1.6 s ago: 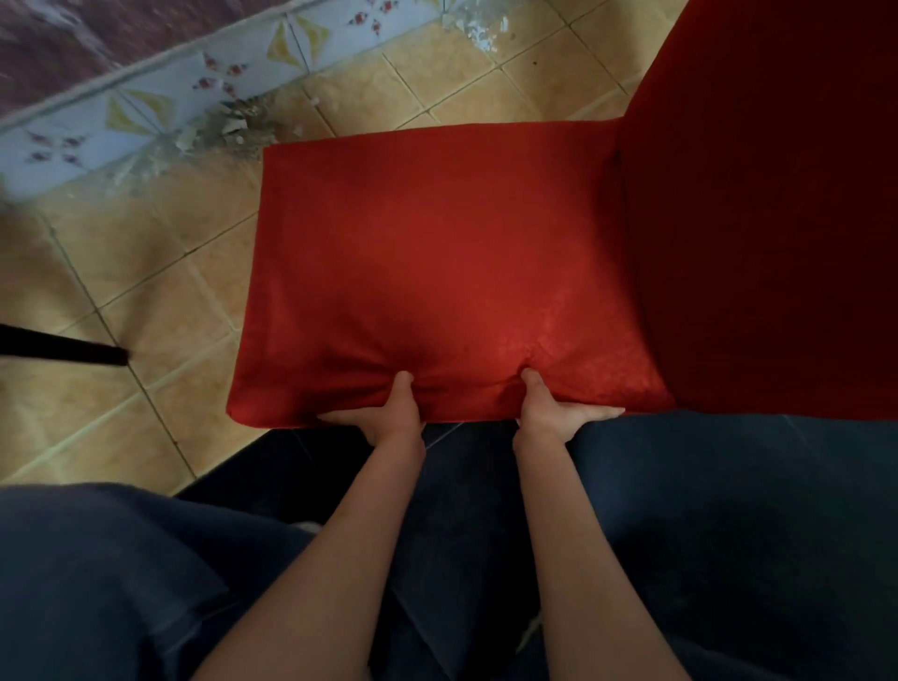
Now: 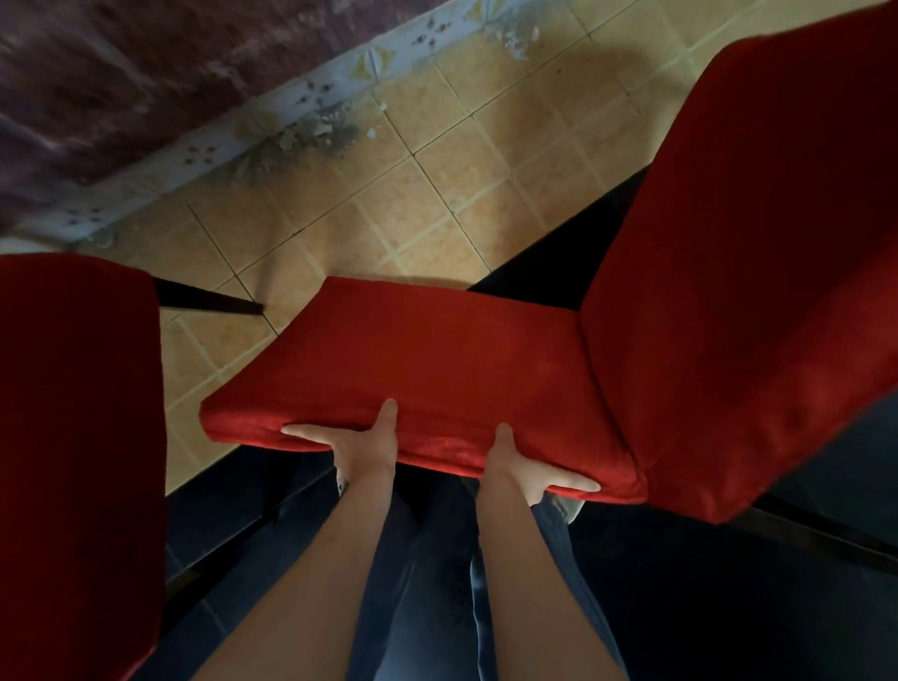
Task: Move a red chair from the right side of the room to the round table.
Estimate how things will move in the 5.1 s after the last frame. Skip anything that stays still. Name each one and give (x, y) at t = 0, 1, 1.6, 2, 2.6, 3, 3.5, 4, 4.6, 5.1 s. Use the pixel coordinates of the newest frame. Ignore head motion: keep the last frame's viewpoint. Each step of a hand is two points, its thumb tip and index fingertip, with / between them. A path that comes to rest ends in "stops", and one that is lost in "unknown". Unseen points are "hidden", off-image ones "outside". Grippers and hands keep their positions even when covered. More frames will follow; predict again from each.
red covered chair: (589, 379) (612, 323) (606, 311) (586, 324) (538, 347) (526, 354) (531, 362) (582, 359) outside hidden
left hand: (390, 397)/(285, 432) (412, 342)/(306, 353) (408, 357)/(304, 378) (379, 413)/(319, 374) (303, 444)/(258, 377) (302, 449)/(254, 375) (286, 453)/(210, 375) (257, 480)/(195, 388) (276, 491)/(232, 416) unknown
right hand: (504, 425)/(568, 480) (527, 348)/(625, 355) (523, 347)/(619, 340) (481, 375)/(563, 340) (366, 436)/(374, 346) (372, 441)/(368, 360) (386, 429)/(393, 376) (404, 432)/(418, 367) (654, 496)/(621, 364) outside

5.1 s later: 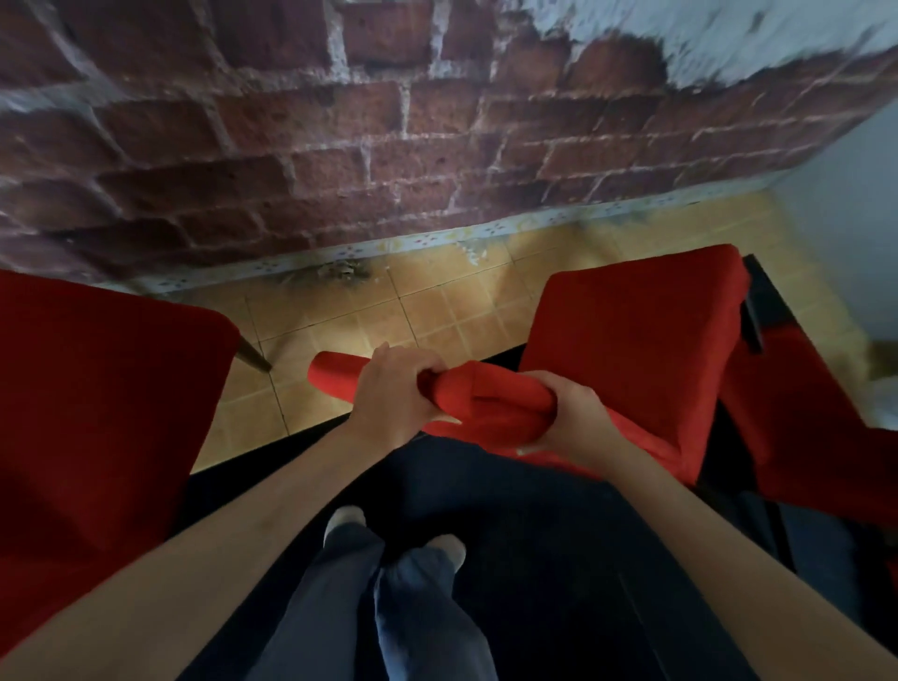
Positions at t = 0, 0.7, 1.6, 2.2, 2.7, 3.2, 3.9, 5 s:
red covered chair: (589, 382) (689, 449) outside outside outside outside outside outside
left hand: (468, 412)/(447, 390) (559, 464)/(555, 412) outside/(877, 531) outside outside (889, 574)/(837, 502) outside/(891, 459) outside
right hand: (512, 452)/(512, 379) (700, 509)/(693, 440) outside outside outside outside outside outside

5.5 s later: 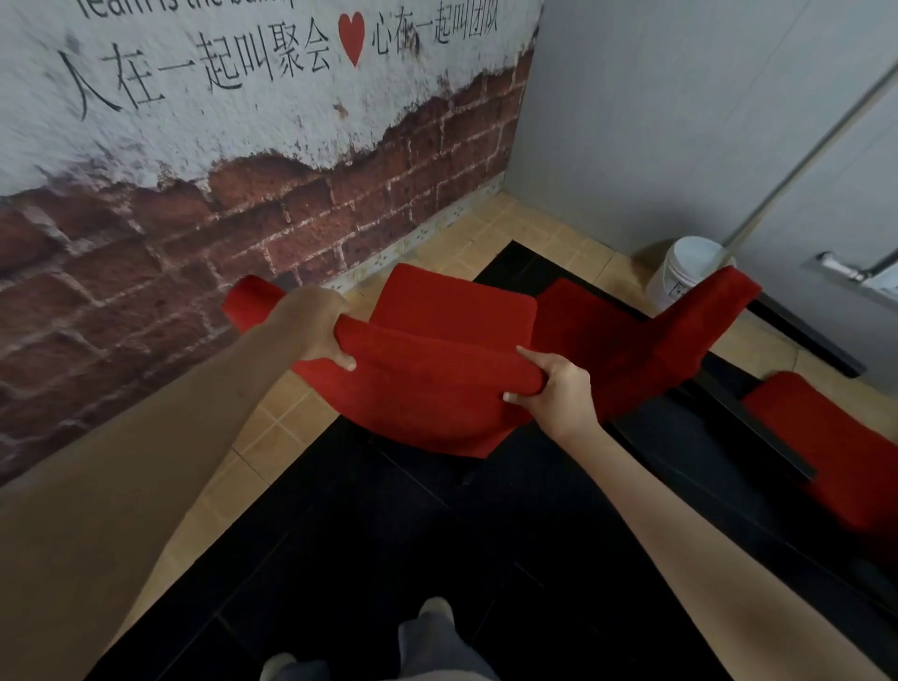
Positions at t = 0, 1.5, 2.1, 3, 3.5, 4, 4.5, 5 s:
red covered chair: (435, 368) (238, 480) (178, 508) (145, 513) (111, 515) (297, 471) stops
left hand: (357, 371)/(352, 331) (142, 536)/(125, 483) (81, 577)/(53, 524) (105, 571)/(110, 501) (223, 466)/(241, 413) (435, 332)/(421, 306) (503, 262)/(487, 249) (558, 213)/(546, 210)
right hand: (505, 400)/(520, 347) (343, 481)/(343, 415) (295, 491)/(293, 425) (298, 503)/(337, 383) (362, 489)/(414, 382) (509, 370)/(542, 300) (564, 299)/(588, 254) (599, 249)/(628, 230)

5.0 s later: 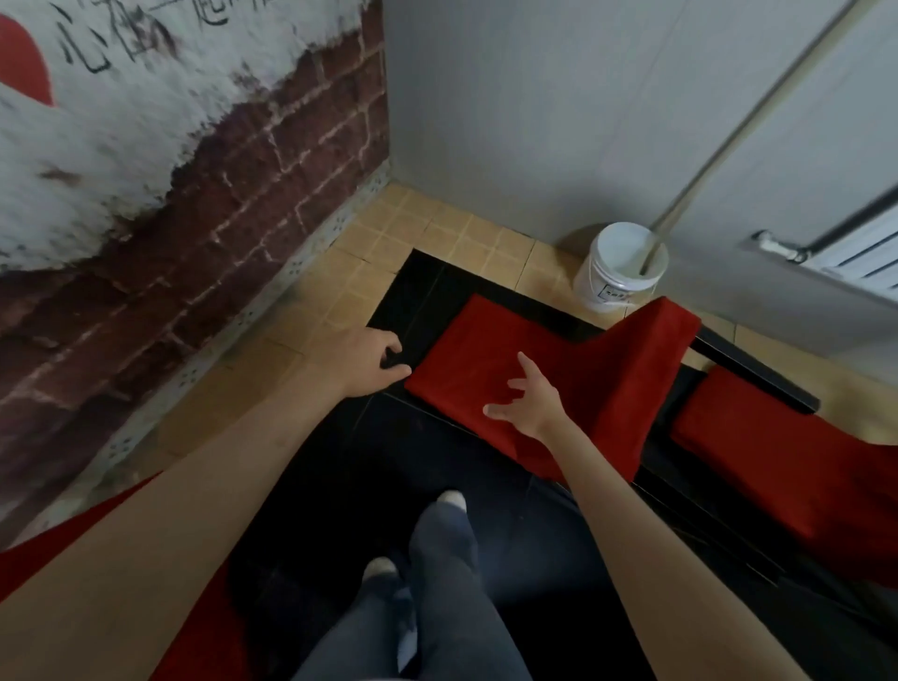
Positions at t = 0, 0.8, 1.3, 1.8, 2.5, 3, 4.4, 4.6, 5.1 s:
red covered chair: (572, 382) (572, 382) (572, 382) (572, 382) (538, 398) (539, 399) (531, 394) (522, 391) (516, 385)
left hand: (410, 365)/(397, 346) (445, 321)/(446, 307) (441, 379)/(442, 364) (444, 409)/(433, 386) (458, 403)/(423, 392) (461, 403)/(421, 397) (454, 387)/(415, 387) (446, 385)/(406, 385) (441, 377)/(397, 379)
right hand: (483, 407)/(523, 351) (490, 364)/(529, 361) (469, 409)/(500, 409) (477, 423)/(503, 430) (483, 415)/(511, 446) (484, 413)/(508, 450) (478, 404)/(504, 435) (471, 403)/(495, 438) (469, 398)/(494, 434)

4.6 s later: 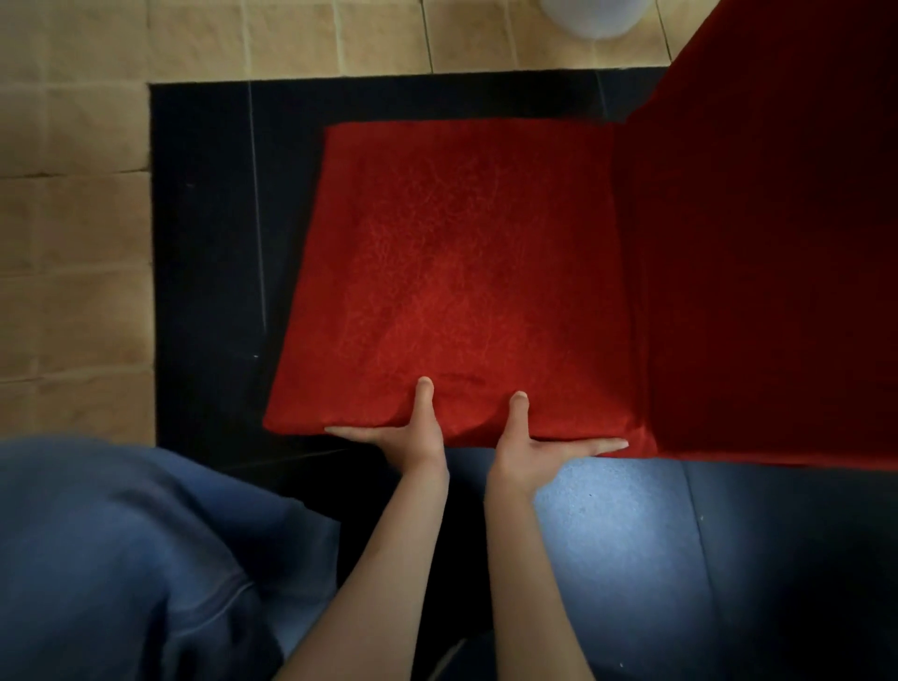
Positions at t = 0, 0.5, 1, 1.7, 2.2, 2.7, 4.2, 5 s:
red covered chair: (617, 288) (624, 292) (614, 286) (517, 395) (412, 476) (324, 491) (359, 52) outside
left hand: (427, 377)/(332, 429) (409, 382)/(293, 455) (399, 380)/(273, 451) (231, 503)/(63, 587) (29, 580)/outside outside outside outside
right hand: (516, 388)/(621, 438) (526, 398)/(651, 460) (517, 397)/(644, 456) (367, 531)/(515, 627) (195, 639)/outside (80, 636)/outside (164, 167)/(429, 220) (231, 59)/(431, 174)

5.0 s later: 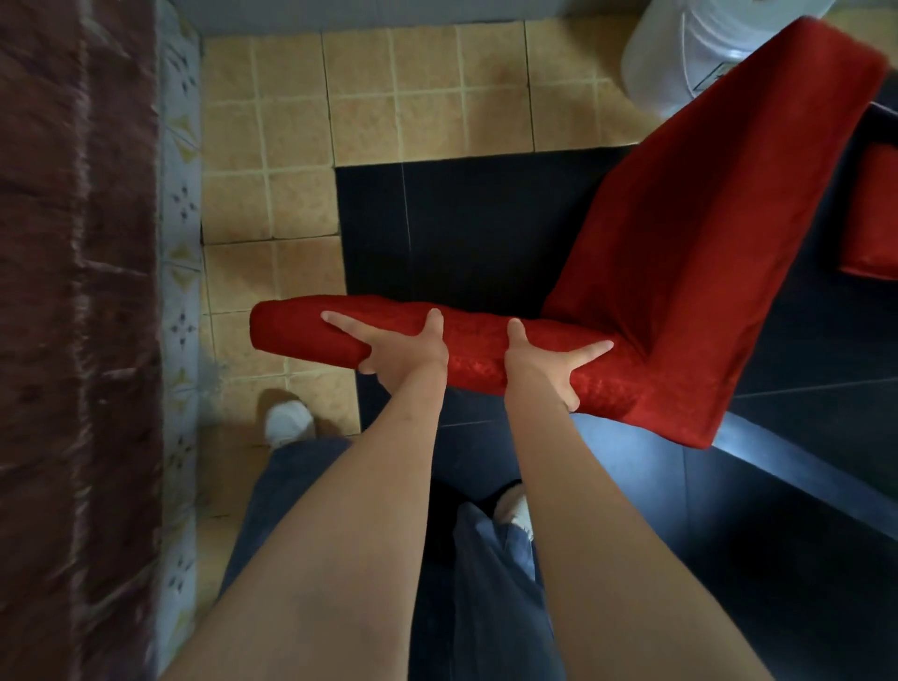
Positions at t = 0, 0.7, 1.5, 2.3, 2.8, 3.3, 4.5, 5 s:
red covered chair: (617, 323) (569, 328) (536, 321) (554, 330) (590, 308) (623, 319) outside outside
left hand: (432, 309)/(318, 320) (338, 353)/(283, 298) (329, 370)/(311, 295) (323, 368)/(299, 298) (301, 344)/(281, 261) (209, 352)/(165, 275) unknown
right hand: (511, 315)/(580, 348) (409, 380)/(459, 293) (397, 364)/(415, 301) (413, 369)/(432, 344) (414, 349)/(437, 311) (384, 360)/(430, 300) outside outside

